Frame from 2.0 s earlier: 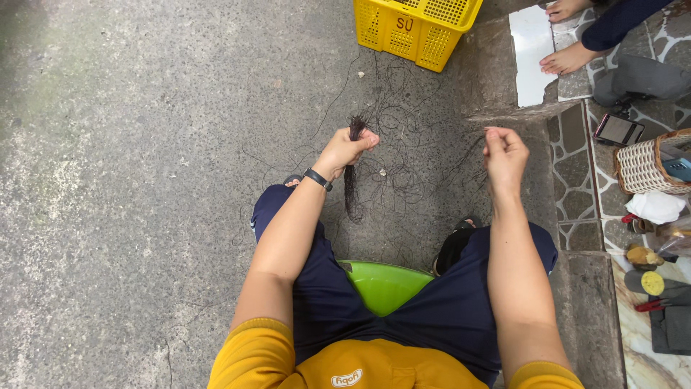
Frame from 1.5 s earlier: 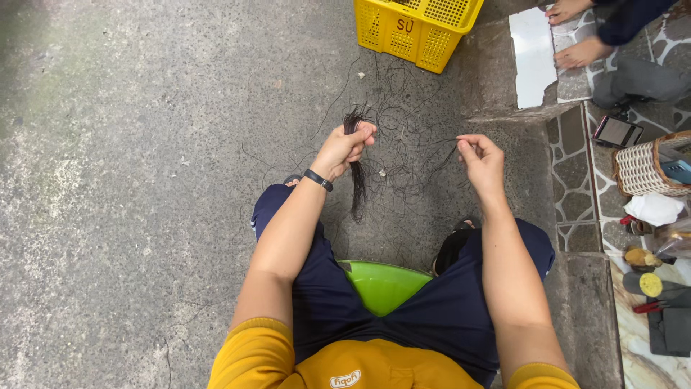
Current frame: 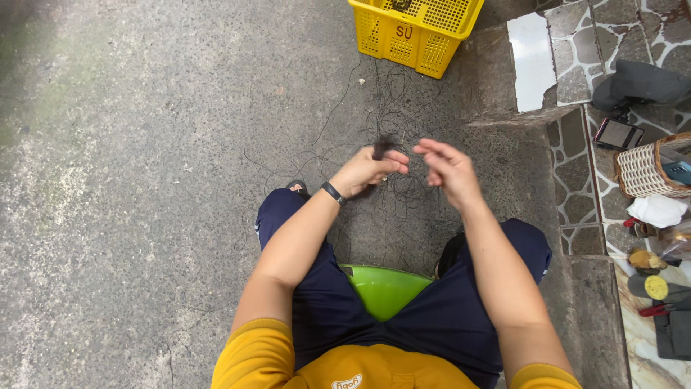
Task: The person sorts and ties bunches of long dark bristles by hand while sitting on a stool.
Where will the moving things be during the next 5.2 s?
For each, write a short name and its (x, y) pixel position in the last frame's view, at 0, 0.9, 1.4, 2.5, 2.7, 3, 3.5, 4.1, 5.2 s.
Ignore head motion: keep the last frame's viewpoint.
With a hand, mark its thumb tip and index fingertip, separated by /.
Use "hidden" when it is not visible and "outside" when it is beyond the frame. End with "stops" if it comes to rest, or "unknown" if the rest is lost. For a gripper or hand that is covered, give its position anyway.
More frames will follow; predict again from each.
thick bunch of long dark bristles: (379, 160) (366, 167) (368, 165) (355, 159) (353, 157) (353, 156) (352, 154) (353, 152) (344, 158)
thin wisp of dark bristle strands: (430, 168) (436, 164) (414, 175) (392, 207) (390, 211) (390, 211) (396, 213) (393, 214) (461, 158)
left hand: (400, 167)/(407, 159) (387, 153)/(392, 135) (393, 154)/(398, 141) (366, 125)/(378, 129) (363, 122)/(376, 126) (362, 120)/(376, 125) (365, 122)/(377, 122) (368, 124)/(379, 121) (354, 121)/(369, 141)
right hand: (427, 155)/(423, 140) (437, 147)/(437, 134) (411, 160)/(409, 159) (383, 218)/(382, 219) (381, 225)/(382, 227) (381, 226)/(382, 226) (388, 230)/(389, 231) (384, 230)/(385, 229) (475, 148)/(468, 149)

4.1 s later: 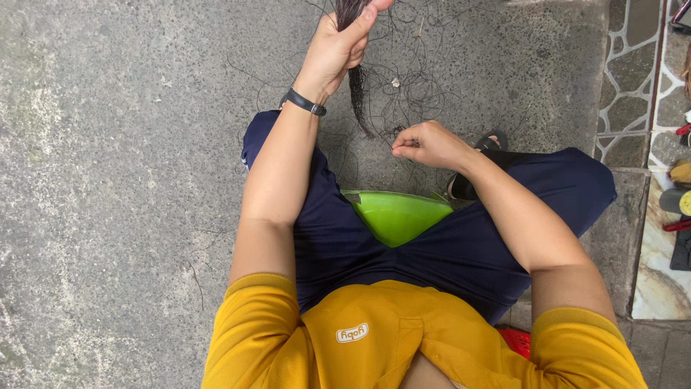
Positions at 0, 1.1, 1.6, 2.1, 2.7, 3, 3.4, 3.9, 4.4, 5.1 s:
thick bunch of long dark bristles: (354, 56) (344, 65) (368, 69) (205, 58) (342, 59) (391, 63) (400, 71) (398, 71) (347, 48) (333, 46)
thin wisp of dark bristle strands: (405, 134) (499, 57) (488, 54) (574, 67) (523, 51) (484, 67) (468, 60) (456, 60) (505, 56) (547, 59)
left hand: (374, 11)/(390, 5) (355, 7)/(376, 38) (369, 16)/(382, 29) (104, 30)/(138, 31) (335, 4)/(331, 20) (415, 40)/(423, 36) (434, 56)/(433, 57) (432, 61)/(432, 57) outside (343, 0)/outside
right hand: (394, 154)/(395, 153) (522, 41)/(512, 43) (503, 34)/(503, 11) (635, 46)/(628, 53) (531, 14)/(513, 40) (500, 30)/(497, 28) (482, 34)/(478, 17) (441, 59)/(451, 18) (525, 19)/outside (588, 25)/(597, 1)

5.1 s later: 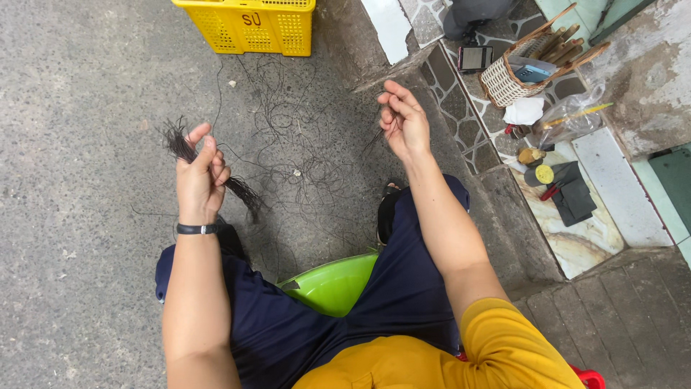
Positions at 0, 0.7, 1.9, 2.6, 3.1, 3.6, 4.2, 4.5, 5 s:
thick bunch of long dark bristles: (216, 171) (234, 174) (261, 169) (264, 171) (251, 172) (252, 173) (236, 164) (226, 156) (233, 153)
thin wisp of dark bristle strands: (381, 124) (385, 127) (308, 143) (298, 165) (286, 175) (283, 180) (278, 175) (276, 174) (286, 172)
left hand: (211, 137)/(207, 130) (243, 145)/(244, 137) (258, 152)/(239, 161) (268, 135)/(274, 136) (240, 130)/(246, 130) (241, 130)/(245, 130) (234, 128)/(246, 128) (232, 125)/(242, 127) (238, 127)/(249, 128)
right hand: (392, 97)/(389, 83) (386, 104)/(384, 90) (315, 130)/(314, 138) (284, 164)/(279, 165) (277, 177)/(274, 179) (274, 182)/(272, 185) (277, 184)/(276, 186) (275, 184)/(272, 185) (282, 185)/(280, 185)

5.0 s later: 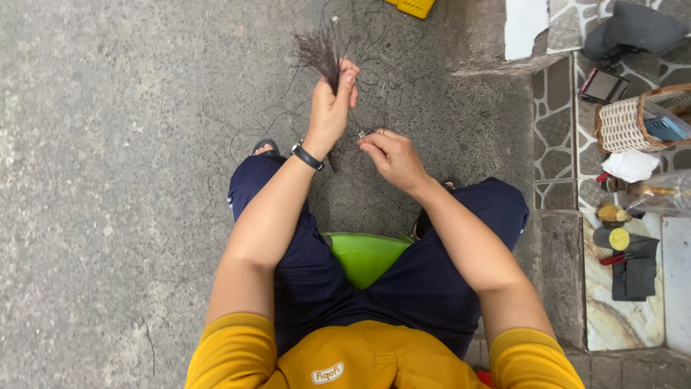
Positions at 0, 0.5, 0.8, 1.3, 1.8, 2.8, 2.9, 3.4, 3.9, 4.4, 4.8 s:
thick bunch of long dark bristles: (333, 95) (334, 110) (324, 110) (323, 105) (368, 132) (354, 141) (353, 148) (363, 156) (350, 122) (368, 131) (365, 132)
thin wisp of dark bristle strands: (373, 134) (372, 135) (380, 133) (428, 118) (423, 116) (412, 122) (413, 123) (414, 126) (418, 151) (425, 143) (425, 140)
left hand: (349, 71)/(358, 75) (347, 76)/(352, 73) (321, 65)/(338, 70) (335, 81)/(347, 93) (396, 116)/(405, 114) (364, 112)/(373, 120) (361, 123)/(369, 133) (378, 128)/(387, 143) (372, 94)/(371, 91) (399, 137)/(400, 134) (389, 116)/(391, 113)
right hand: (363, 145)/(360, 144) (365, 141)/(362, 139) (379, 133)/(371, 123) (446, 103)/(437, 92) (427, 114)/(420, 96) (425, 120)/(421, 95) (427, 121)/(423, 95) (423, 127)/(419, 100) (415, 157)/(404, 129) (429, 160)/(407, 116) (433, 165)/(410, 107)

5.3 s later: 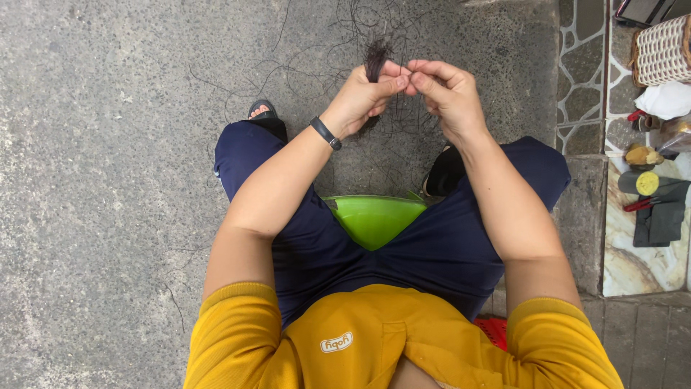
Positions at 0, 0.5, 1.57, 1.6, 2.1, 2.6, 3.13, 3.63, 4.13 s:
thick bunch of long dark bristles: (374, 86) (367, 85) (367, 86) (367, 86) (364, 85) (372, 79) (380, 79) (292, 49) (268, 62)
thin wisp of dark bristle strands: (423, 92) (422, 90) (407, 91) (407, 91) (397, 88) (412, 92) (409, 93) (440, 69) (495, 80)
left hand: (407, 80)/(410, 79) (405, 75)/(407, 68) (400, 67)/(402, 68) (399, 66)/(402, 68) (386, 51)/(393, 52) (409, 69)/(412, 57) (401, 63)/(419, 74) outside/(281, 8) (243, 8)/(239, 28)
right hand: (412, 76)/(410, 64) (408, 81)/(414, 80) (389, 93)/(391, 89) (389, 93)/(390, 88) (387, 88)/(387, 94) (398, 79)/(403, 89) (392, 91)/(395, 90) (462, 54)/(455, 40) (510, 38)/(506, 23)

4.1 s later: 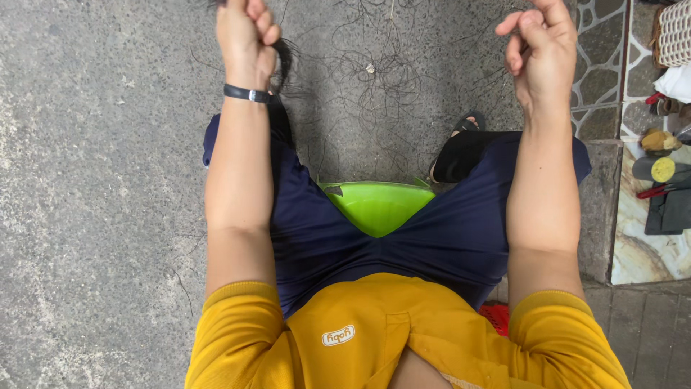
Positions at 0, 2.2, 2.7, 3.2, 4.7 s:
thick bunch of long dark bristles: (270, 43) hidden hidden (273, 18) (352, 71)
thin wisp of dark bristle strands: (507, 59) hidden hidden (546, 45) (408, 69)

